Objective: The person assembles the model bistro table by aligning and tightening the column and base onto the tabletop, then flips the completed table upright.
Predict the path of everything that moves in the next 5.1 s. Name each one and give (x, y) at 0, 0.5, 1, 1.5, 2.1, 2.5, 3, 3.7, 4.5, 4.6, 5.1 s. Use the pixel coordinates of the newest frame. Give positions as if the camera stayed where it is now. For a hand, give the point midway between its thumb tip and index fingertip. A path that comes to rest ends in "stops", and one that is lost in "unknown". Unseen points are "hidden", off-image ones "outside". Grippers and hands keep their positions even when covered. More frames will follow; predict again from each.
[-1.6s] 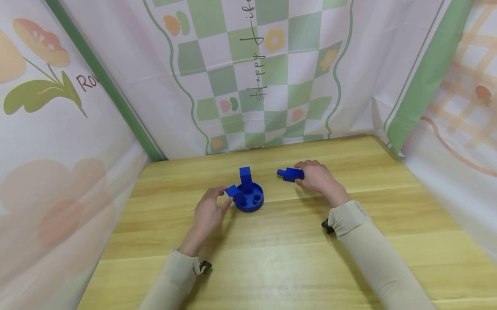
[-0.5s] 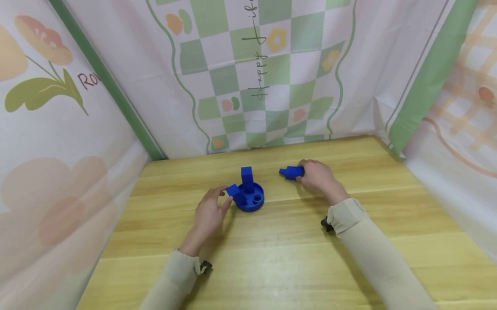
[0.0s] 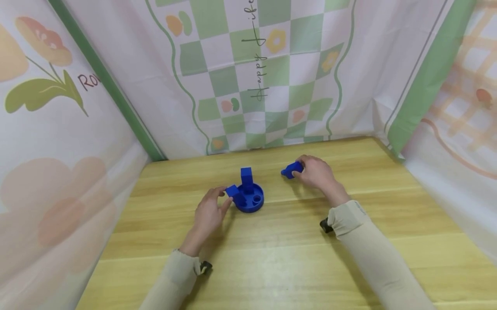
blue model table leg: (293, 170) (289, 170) (286, 170) (281, 174) (275, 180) (270, 183) (263, 188) (260, 189) stops
right hand: (305, 168) (301, 165) (296, 165) (291, 169) (284, 174) (279, 178) (273, 182) (267, 184) (263, 186) (266, 186) (266, 189)

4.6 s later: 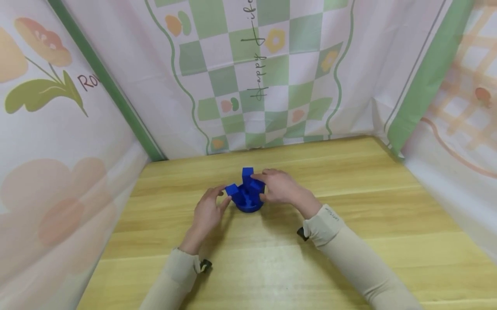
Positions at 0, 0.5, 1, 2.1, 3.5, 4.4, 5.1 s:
left hand: (239, 191) (239, 191) (239, 191) (239, 191) (239, 191) (242, 197) (246, 199)
right hand: (265, 186) (265, 189) (265, 191) (262, 186) (269, 192) (272, 195) (273, 200)

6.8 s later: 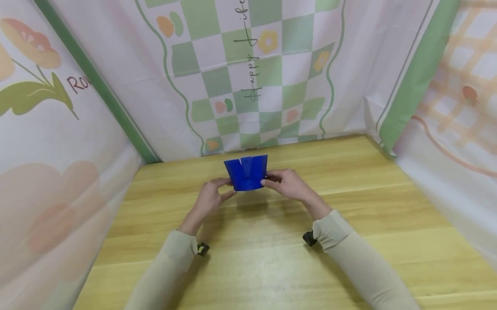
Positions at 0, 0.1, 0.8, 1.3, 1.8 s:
blue round model tabletop with legs: (248, 182) (249, 180) (253, 179) (256, 175) (257, 177)
blue model table leg: (259, 167) (259, 165) (264, 161) (271, 164) hidden
left hand: (246, 187) (246, 186) (249, 178) (252, 176) (253, 180)
right hand: (271, 180) (273, 178) (277, 175) (281, 174) (282, 178)

